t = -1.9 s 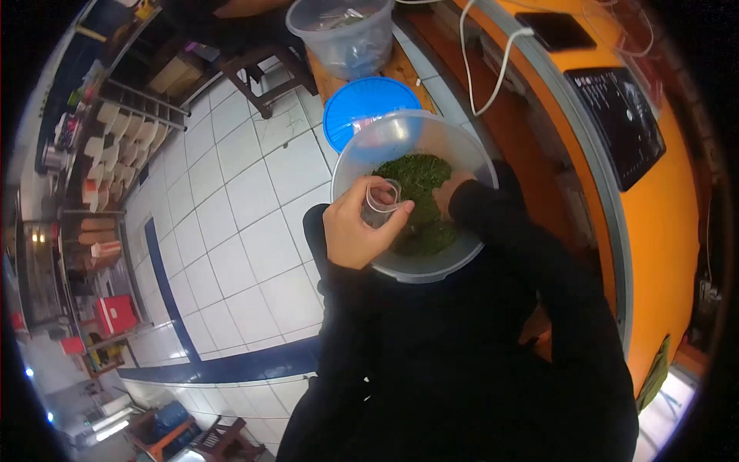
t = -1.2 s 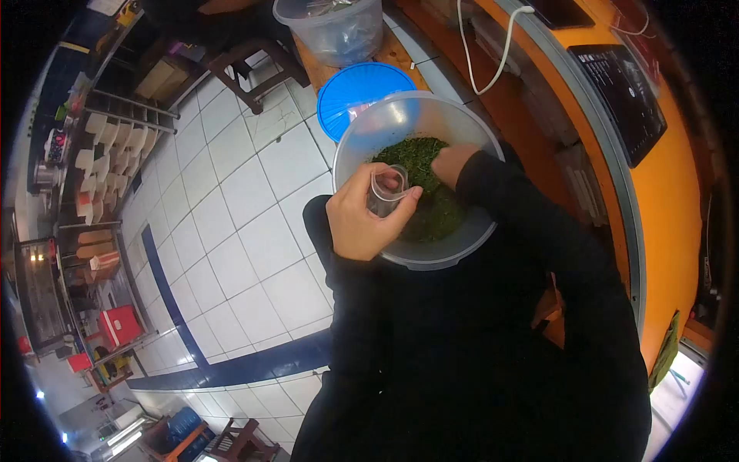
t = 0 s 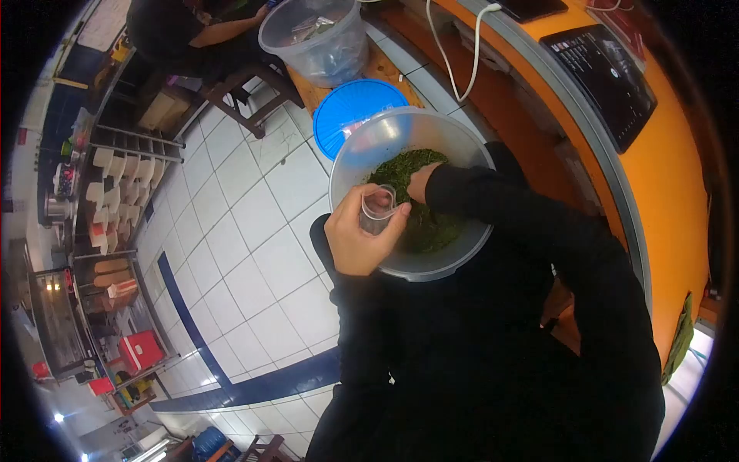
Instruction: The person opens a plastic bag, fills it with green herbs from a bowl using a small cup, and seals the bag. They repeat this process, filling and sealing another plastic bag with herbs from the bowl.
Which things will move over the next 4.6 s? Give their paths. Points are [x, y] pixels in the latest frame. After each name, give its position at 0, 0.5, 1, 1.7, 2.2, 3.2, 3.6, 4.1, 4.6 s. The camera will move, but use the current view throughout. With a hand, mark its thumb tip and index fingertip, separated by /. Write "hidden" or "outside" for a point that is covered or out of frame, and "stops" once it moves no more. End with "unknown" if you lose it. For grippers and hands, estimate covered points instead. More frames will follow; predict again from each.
small clear zip bag: [376, 210] [378, 211] [376, 210] [371, 221] [384, 209] [402, 198] [405, 201] stops
black spoon: [402, 215] [412, 208] [420, 198] [427, 156] hidden hidden hidden hidden hidden
left hand: [404, 203]/[382, 190] [405, 203]/[382, 192] [402, 201]/[381, 192] [396, 223]/[367, 206] [411, 206]/[384, 190] [412, 205]/[401, 186] [389, 198]/[385, 188] [392, 199]/[389, 193] [401, 199]/[400, 192]
right hand: [425, 191]/[425, 186] [422, 189]/[420, 185] [430, 184]/[430, 181] [463, 134]/[460, 130] [441, 179]/[432, 164] [431, 197]/[433, 186] [430, 195]/[433, 186] [423, 197]/[425, 180] [417, 198]/[414, 181]

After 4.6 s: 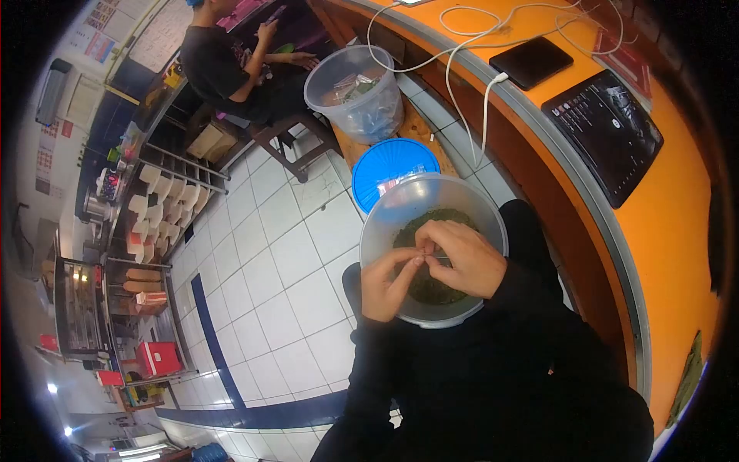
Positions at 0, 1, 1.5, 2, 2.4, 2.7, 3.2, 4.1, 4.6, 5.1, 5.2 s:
small clear zip bag: [423, 258] [420, 259] [217, 218] [310, 72] hidden hidden hidden hidden hidden hidden hidden
small clear zip bag: hidden hidden hidden hidden hidden [406, 188] [410, 190] [489, 192] [485, 282] [466, 280] [466, 280]
left hand: [418, 257]/[417, 250] [402, 251]/[400, 248] [207, 238]/[204, 234] [304, 84]/[291, 77] [369, 170]/[353, 166] [397, 182]/[386, 174] [400, 183]/[391, 176] [357, 199]/[352, 195] [466, 287]/[473, 273] [449, 297]/[454, 289] [449, 293]/[452, 288]
right hand: [429, 257]/[427, 242] [440, 254]/[438, 241] [495, 221]/[501, 212] [503, 194]/[505, 192] [436, 180]/[435, 176] [424, 183]/[425, 181] [423, 187]/[429, 186] [494, 183]/[493, 181] [500, 240]/[495, 239] [479, 236]/[478, 235] [476, 236]/[476, 232]

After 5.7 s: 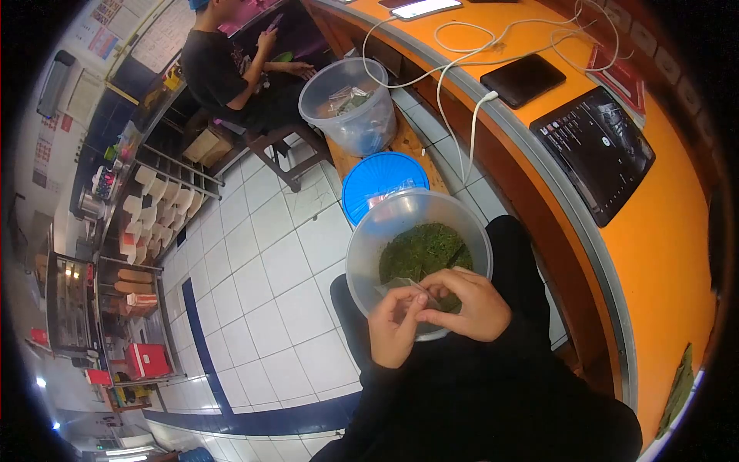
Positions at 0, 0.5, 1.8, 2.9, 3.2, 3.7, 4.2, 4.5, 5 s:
small clear zip bag: [410, 293] [410, 292] [418, 328] [420, 347] [421, 325] [421, 328] [409, 330] [371, 292] [374, 269]
black spoon: [451, 260] [451, 260] [451, 260] [451, 260] [451, 260] [451, 260] [451, 260] [447, 266] [440, 276]
left hand: [421, 296]/[420, 289] [426, 296]/[422, 297] [430, 321]/[414, 319] [433, 339]/[430, 327] [426, 342]/[427, 302] [430, 336]/[427, 312] [426, 334]/[420, 313] [398, 290]/[387, 279] [397, 265]/[384, 257]
right hand: [424, 309]/[426, 279] [431, 297]/[435, 292] [436, 323]/[437, 315] [432, 380]/[414, 362] [417, 355]/[414, 332] [408, 348]/[430, 346] [410, 354]/[427, 341] [422, 272]/[424, 261] [447, 255]/[451, 248]

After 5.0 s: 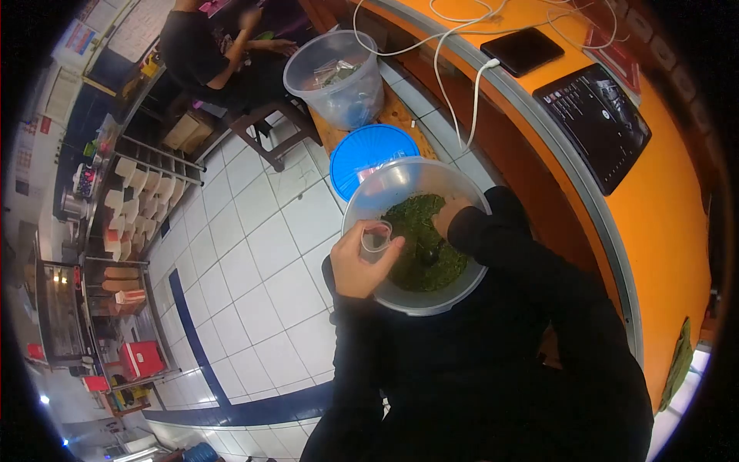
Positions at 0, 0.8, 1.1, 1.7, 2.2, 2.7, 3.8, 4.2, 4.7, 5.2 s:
black spoon: [436, 248] [437, 250] [437, 254] [430, 246] [420, 236] [411, 237] [409, 244] [410, 249] [414, 252] [428, 231]
right hand: [444, 226]/[446, 220] [449, 228]/[448, 225] [450, 234]/[451, 231] [444, 237]/[438, 233] [433, 214]/[433, 214] [428, 224]/[426, 220] [427, 228]/[426, 224] [427, 234]/[426, 230] [430, 239]/[429, 234] [434, 221]/[437, 220]

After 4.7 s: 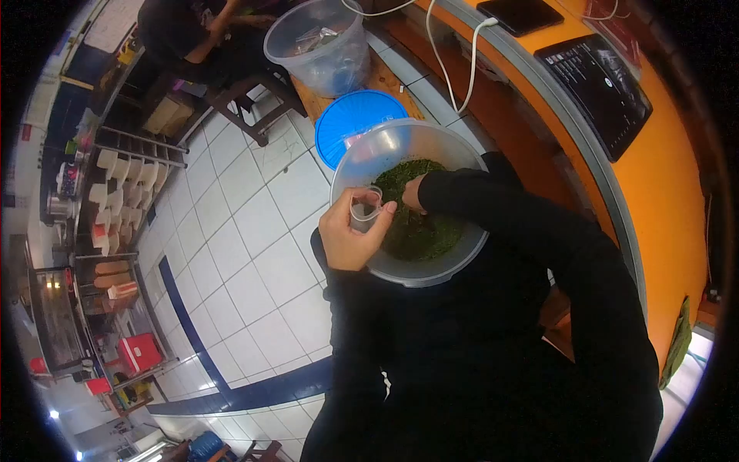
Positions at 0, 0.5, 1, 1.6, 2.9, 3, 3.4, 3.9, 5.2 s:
small clear zip bag: [365, 209] [361, 213] [376, 217] [342, 216] [388, 195] [388, 195] [390, 198] [397, 201] [398, 202]
black spoon: [408, 219] [421, 196] [430, 154] [405, 162] hidden hidden hidden hidden hidden
left hand: [388, 201]/[373, 197] [385, 203]/[370, 196] [400, 219]/[374, 204] [379, 205]/[358, 199] [379, 194]/[373, 184] [377, 194]/[372, 185] [374, 192]/[370, 188] [389, 194]/[383, 189] [379, 193]/[373, 192]
right hand: [423, 206]/[422, 200] [429, 186]/[431, 185] [462, 134]/[461, 132] [462, 157]/[461, 141] [410, 195]/[408, 189] [410, 195]/[408, 190] [409, 196]/[407, 190] [414, 183]/[408, 158] [423, 199]/[412, 177]

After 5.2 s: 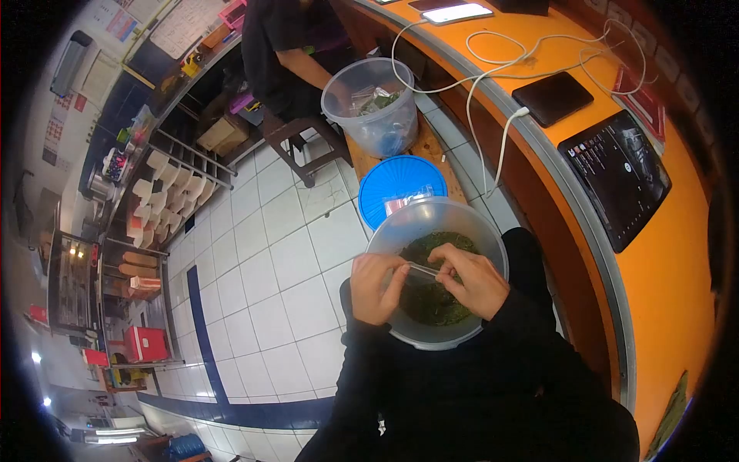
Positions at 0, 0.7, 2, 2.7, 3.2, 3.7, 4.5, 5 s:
small clear zip bag: [420, 275] [302, 84] hidden hidden hidden hidden hidden hidden
small clear zip bag: hidden [410, 199] [417, 206] [417, 208] [418, 208] [419, 207] [425, 205] [431, 199]
left hand: [406, 265]/[401, 262] [284, 96]/[283, 90] [409, 203]/[395, 193] stops
right hand: [442, 275]/[436, 255] [525, 228]/[524, 249] [430, 204]/[433, 201] [428, 203]/[431, 202] [431, 204]/[434, 203] [431, 202]/[435, 204] [441, 192]/[447, 190] [442, 184]/[447, 180]

